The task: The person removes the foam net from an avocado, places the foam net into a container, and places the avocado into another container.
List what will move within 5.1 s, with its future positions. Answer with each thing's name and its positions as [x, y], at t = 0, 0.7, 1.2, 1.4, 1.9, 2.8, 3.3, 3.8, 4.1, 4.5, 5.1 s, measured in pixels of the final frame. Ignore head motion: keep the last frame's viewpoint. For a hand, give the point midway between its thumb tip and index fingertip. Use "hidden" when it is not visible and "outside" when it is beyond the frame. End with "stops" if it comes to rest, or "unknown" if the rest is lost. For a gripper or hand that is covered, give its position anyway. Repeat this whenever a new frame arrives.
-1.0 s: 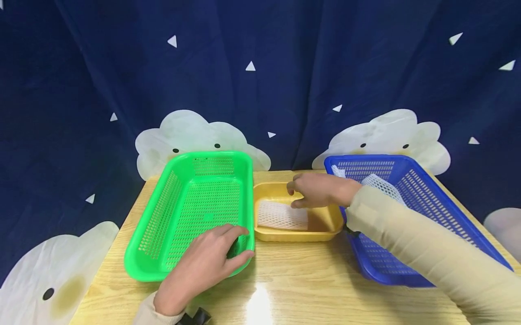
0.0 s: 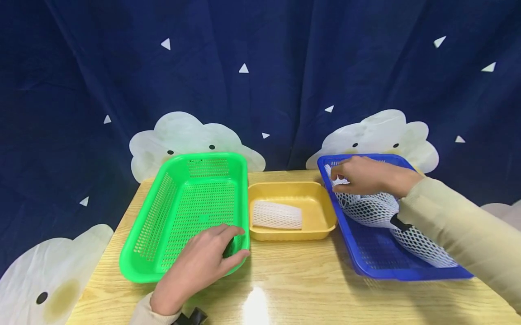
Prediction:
white foam net: [370, 210] [370, 210] [370, 210] [370, 210] [370, 210] [358, 203] [360, 205] [364, 208] [365, 210] [364, 210] [365, 215]
right hand: [335, 188] [355, 201] [361, 205] [361, 206] [356, 206] [359, 214] [362, 208] [365, 208] [365, 206] [364, 206] [361, 212]

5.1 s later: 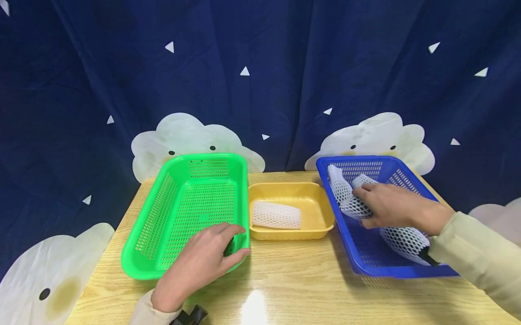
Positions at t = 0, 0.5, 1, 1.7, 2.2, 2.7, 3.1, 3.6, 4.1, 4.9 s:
dark avocado: [360, 208] [351, 208] [345, 209] [323, 230] [310, 250] [308, 263] [306, 272] [303, 277] [300, 281] [299, 280]
white foam net: [357, 208] [348, 208] [341, 209] [320, 229] [307, 250] [304, 263] [303, 272] [301, 277] stops
left hand: [248, 242] [249, 243] [250, 243] [251, 243] [253, 245] [263, 256] [276, 267] [287, 281] [283, 293] [277, 288]
right hand: [358, 211] [346, 209] [340, 210] [317, 227] [305, 249] [301, 262] [299, 272] [297, 276] [292, 281] [290, 280]

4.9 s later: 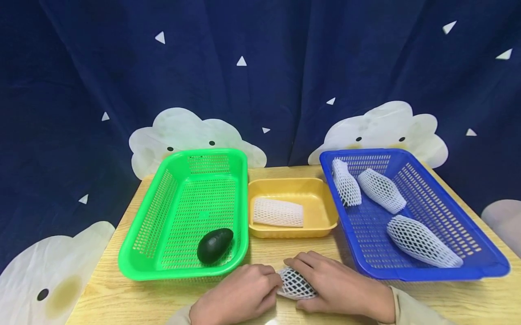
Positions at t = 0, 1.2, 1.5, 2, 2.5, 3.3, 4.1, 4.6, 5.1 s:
left hand: [277, 290] [287, 281] [288, 282] [288, 284] [287, 286] [287, 287] [292, 287] [299, 288] [300, 287]
right hand: [291, 281] [289, 281] [287, 283] [282, 284] [287, 284] [300, 286] [307, 286] [303, 285] [297, 283]

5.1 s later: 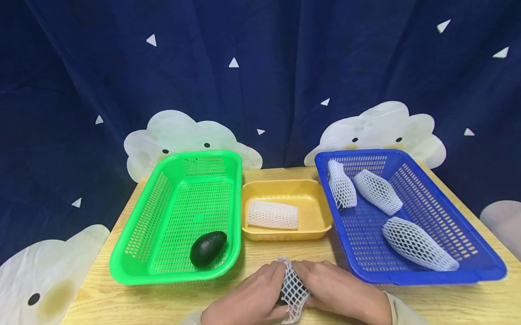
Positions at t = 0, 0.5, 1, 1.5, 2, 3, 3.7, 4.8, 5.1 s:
dark avocado: [287, 290] [286, 291] [285, 292] [283, 293] [278, 291] [266, 275] [243, 254] [202, 228] [195, 224]
left hand: [293, 291] [293, 286] [291, 287] [290, 294] [285, 292] [277, 273] [259, 251] [218, 223] [210, 219]

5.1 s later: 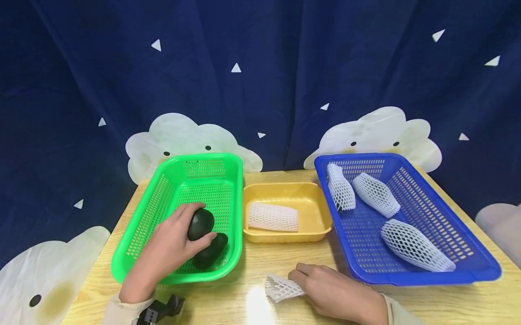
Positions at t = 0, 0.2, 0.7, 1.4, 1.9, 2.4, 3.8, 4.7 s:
dark avocado: [197, 225] [192, 223] [182, 227] [178, 236] [178, 238] [176, 245] [172, 249] [162, 253]
left hand: [212, 220] [207, 218] [195, 223] [190, 237] [191, 241] [190, 250] [191, 247] [197, 233]

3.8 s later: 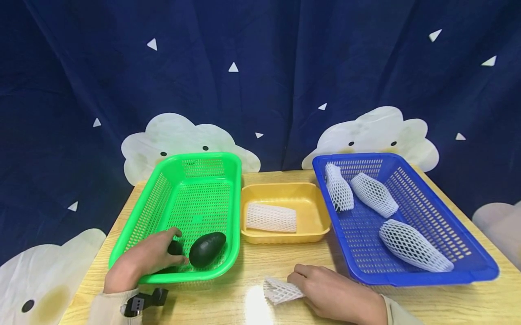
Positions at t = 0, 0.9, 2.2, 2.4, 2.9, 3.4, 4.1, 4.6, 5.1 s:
dark avocado: [169, 251] [158, 256] stops
white foam net: [284, 291] [284, 291] [282, 293] [279, 293] [280, 288] [282, 273] [286, 228] [281, 209] [274, 195]
left hand: [189, 248] [194, 235] [212, 236] [215, 237] [226, 245] [232, 249] [235, 254] stops
right hand: [297, 291] [297, 292] [296, 291] [293, 289] [292, 281] [296, 263] [299, 227] [298, 208] [289, 197]

